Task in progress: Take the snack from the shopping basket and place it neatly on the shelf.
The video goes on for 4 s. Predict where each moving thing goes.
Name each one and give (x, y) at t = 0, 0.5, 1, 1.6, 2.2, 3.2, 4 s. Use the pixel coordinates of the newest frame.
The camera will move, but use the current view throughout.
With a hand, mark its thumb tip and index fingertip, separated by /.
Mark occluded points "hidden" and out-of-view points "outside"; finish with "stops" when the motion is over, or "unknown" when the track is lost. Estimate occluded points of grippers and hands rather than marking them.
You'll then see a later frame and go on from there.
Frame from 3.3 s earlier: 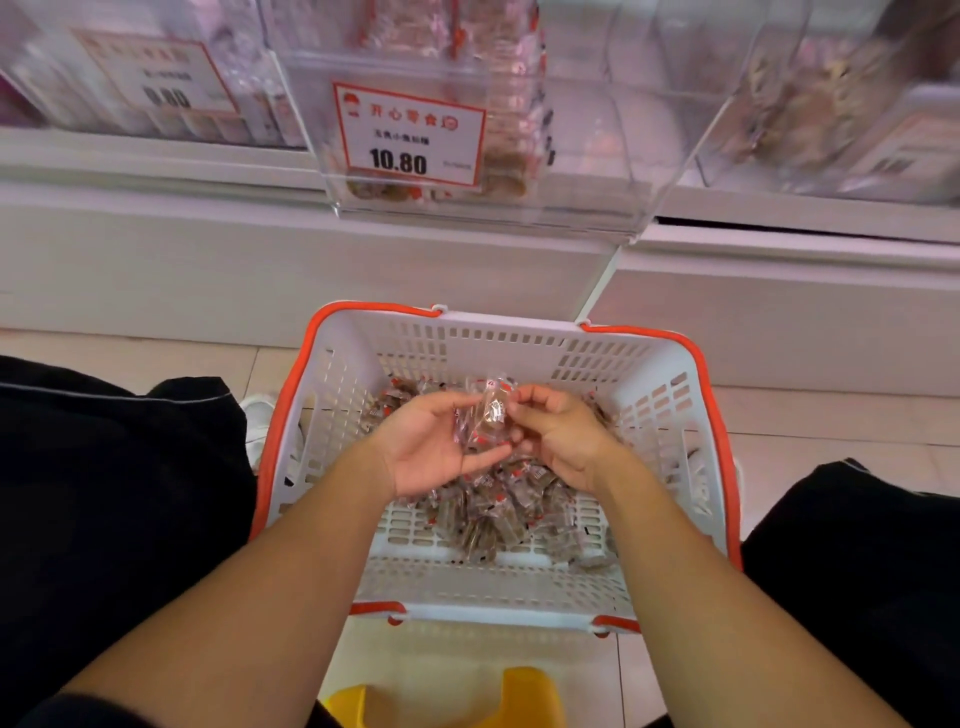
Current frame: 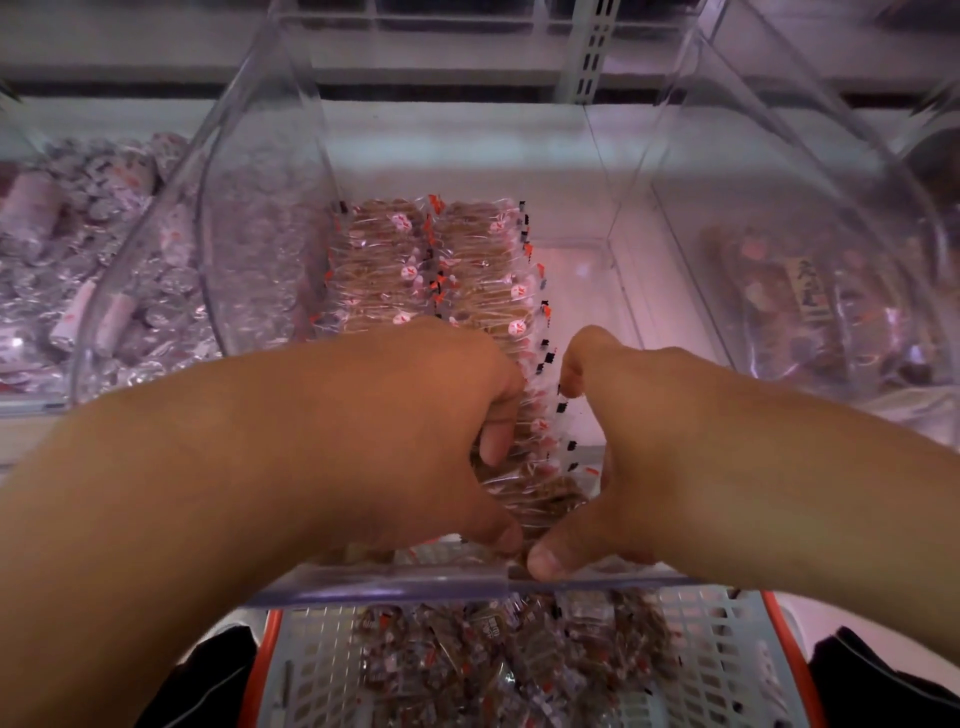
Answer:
bunch of clear-wrapped brown snacks: (533, 492) (508, 504) (497, 498) hidden hidden hidden hidden
bunch of clear-wrapped brown snacks: hidden hidden hidden hidden hidden (508, 714) (515, 677)
left hand: (536, 504)/(488, 445) (501, 571)/(499, 450) (466, 512)/(463, 408) (555, 509)/(512, 531) outside/(457, 716) (493, 707)/(500, 699) (502, 645)/(510, 672)

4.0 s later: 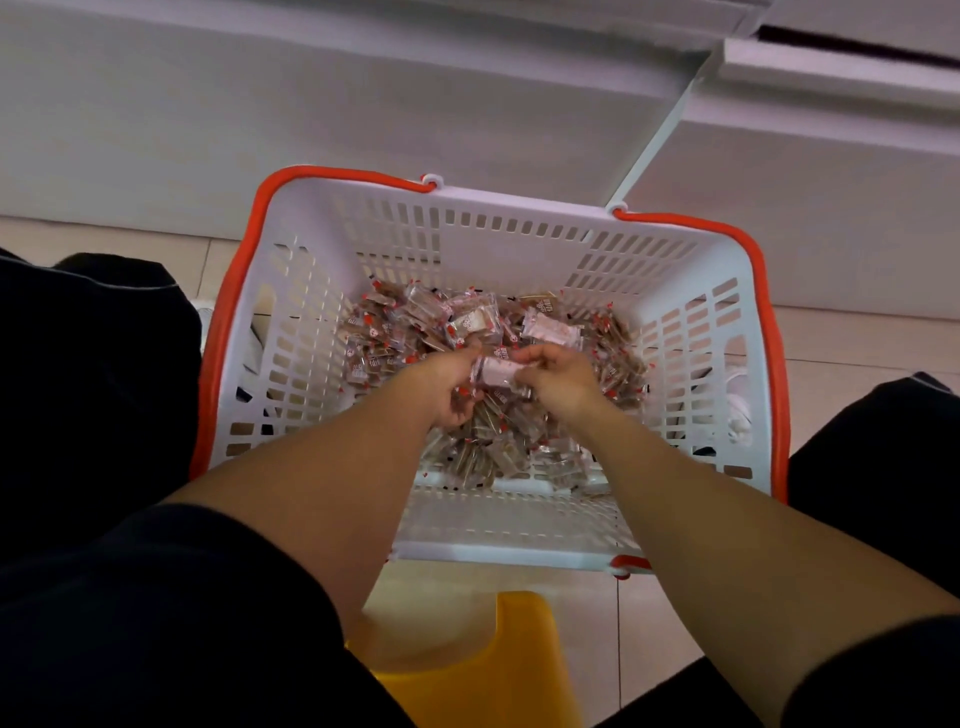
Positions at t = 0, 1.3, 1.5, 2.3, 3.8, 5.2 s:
bunch of clear-wrapped brown snacks: (492, 375) (505, 297) (521, 181) outside outside outside
left hand: (484, 348)/(488, 374) (527, 333)/(556, 307) (537, 261)/(577, 238) unknown
right hand: (520, 378)/(515, 363) (549, 242)/(506, 209) (569, 227)/(480, 92) unknown

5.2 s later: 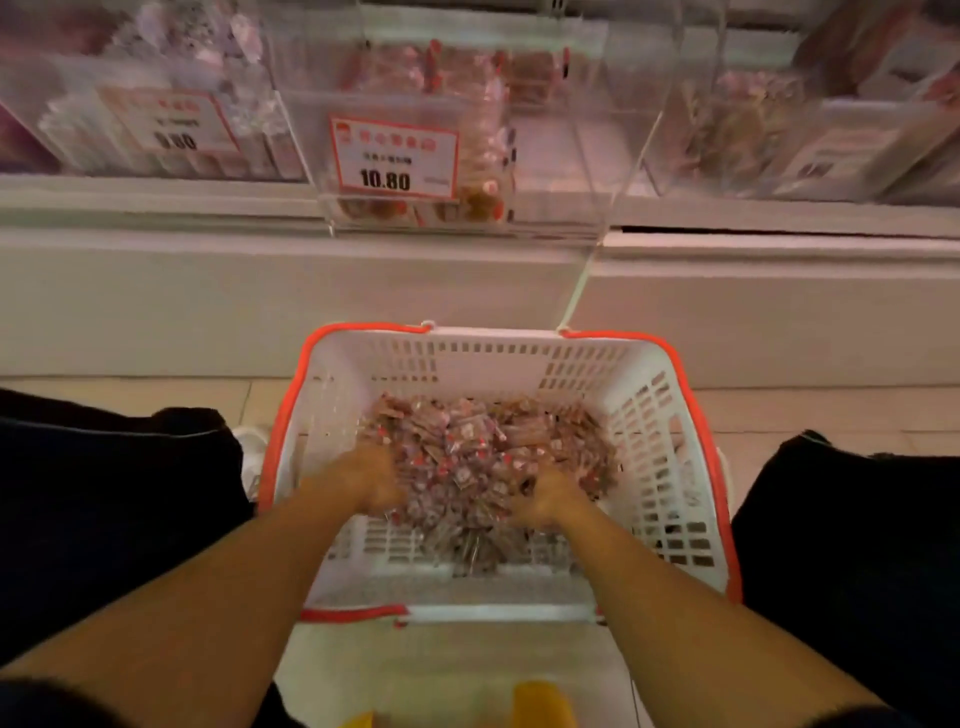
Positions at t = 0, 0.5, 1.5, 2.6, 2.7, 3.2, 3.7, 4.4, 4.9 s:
bunch of clear-wrapped brown snacks: hidden hidden (492, 392) (524, 161) (525, 163) (532, 82) (539, 68) (533, 86) (533, 86)
left hand: (416, 497)/(403, 474) (442, 538)/(419, 502) (488, 362)/(503, 390) (562, 200)/(604, 195) (570, 210)/(603, 199) (565, 74)/(542, 33) (438, 31)/(421, 21) outside/(429, 13) (433, 467)/(420, 437)
right hand: (495, 525)/(522, 483) (495, 534)/(514, 506) (515, 379)/(514, 386) (566, 178)/(552, 79) (550, 204)/(532, 71) (546, 124)/(519, 57) (532, 95)/(539, 70) (507, 26)/(515, 4) (480, 489)/(509, 426)

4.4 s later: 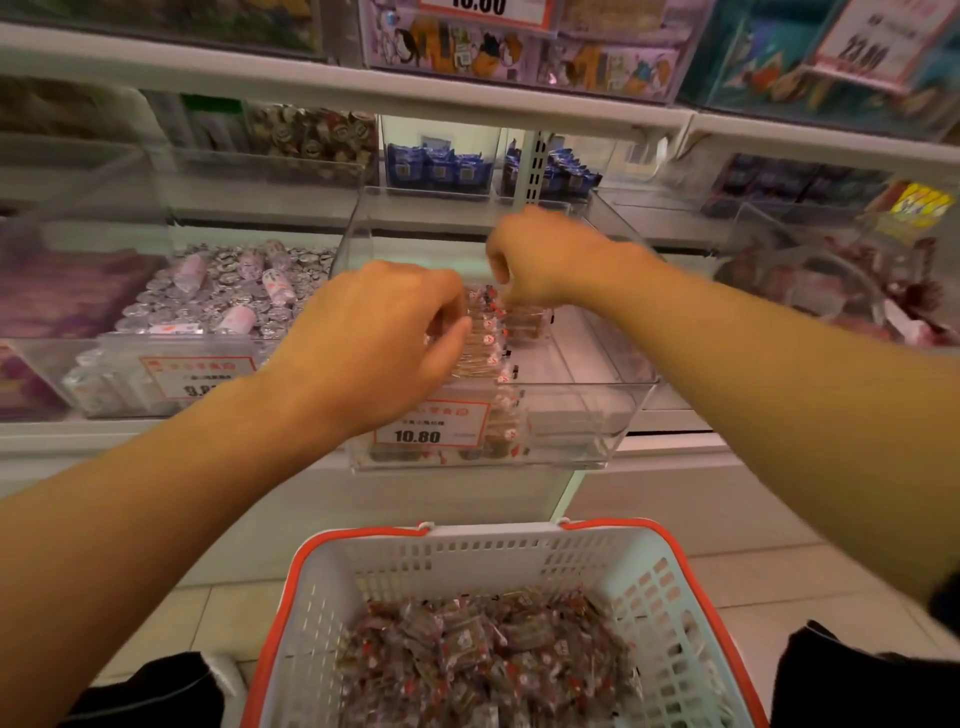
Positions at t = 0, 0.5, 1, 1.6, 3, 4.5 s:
bunch of clear-wrapped brown snacks: hidden hidden hidden outside (541, 535) (521, 322)
left hand: (478, 314)/(464, 321) (441, 713)/(421, 665) outside outside (557, 544)/(605, 539) (462, 334)/(437, 341)
right hand: (505, 291)/(512, 278) (490, 726)/(513, 628) outside/(513, 650) outside/(496, 675) (574, 523)/(558, 469) (536, 344)/(534, 314)

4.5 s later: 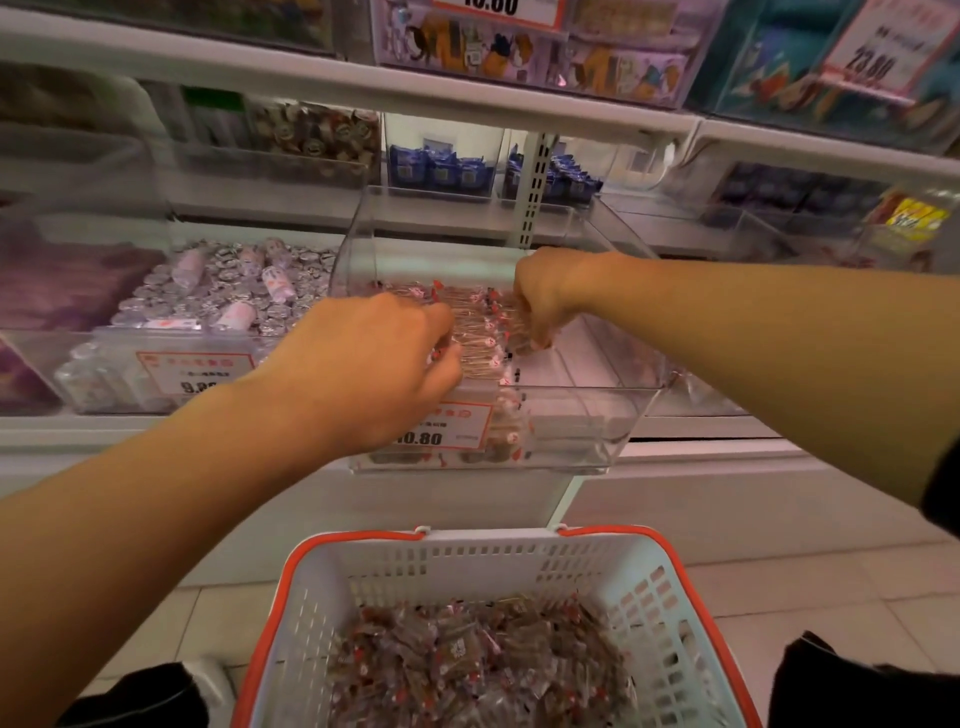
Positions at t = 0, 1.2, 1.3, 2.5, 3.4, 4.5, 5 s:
bunch of clear-wrapped brown snacks: (525, 327) (541, 350) stops
bunch of clear-wrapped brown snacks: hidden hidden hidden outside (499, 591) (568, 465) (555, 470)
left hand: (470, 336)/(442, 344) (498, 518)/(465, 520) (484, 625)/(461, 625) outside (469, 619)/(490, 599) (615, 562)/(640, 519) (582, 563)/(607, 510)
right hand: (539, 350)/(538, 319) (554, 425)/(554, 457) (490, 551)/(497, 565) outside (568, 639)/(532, 601) (590, 500)/(559, 377) (573, 494)/(541, 378)

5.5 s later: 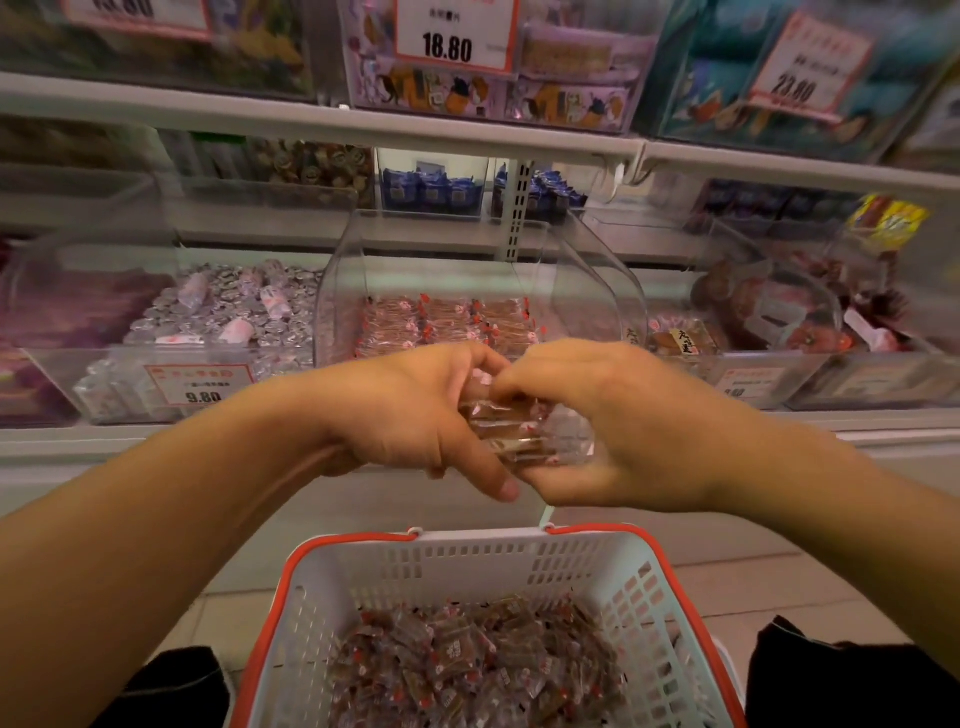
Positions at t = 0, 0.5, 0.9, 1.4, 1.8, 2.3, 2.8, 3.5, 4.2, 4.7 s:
bunch of clear-wrapped brown snacks: (522, 425) (525, 353) (509, 343) (512, 349) (520, 349) (518, 356) (514, 365) (518, 367) stops
left hand: (509, 506)/(526, 399) (425, 315)/(438, 285) (426, 329)/(442, 304) (432, 332)/(446, 310) (430, 336)/(446, 315) (436, 335)/(452, 312) (436, 334)/(450, 312) (442, 334)/(456, 311) (447, 341)/(458, 332) (448, 342)/(457, 336)
right hand: (521, 475)/(489, 409) (526, 373)/(536, 355) (527, 352)/(526, 335) (531, 354)/(534, 350) (534, 347)/(543, 336) (527, 374)/(518, 362) (518, 398)/(528, 367) (543, 369)/(533, 333) (491, 349)/(504, 343) (495, 368)/(496, 337)

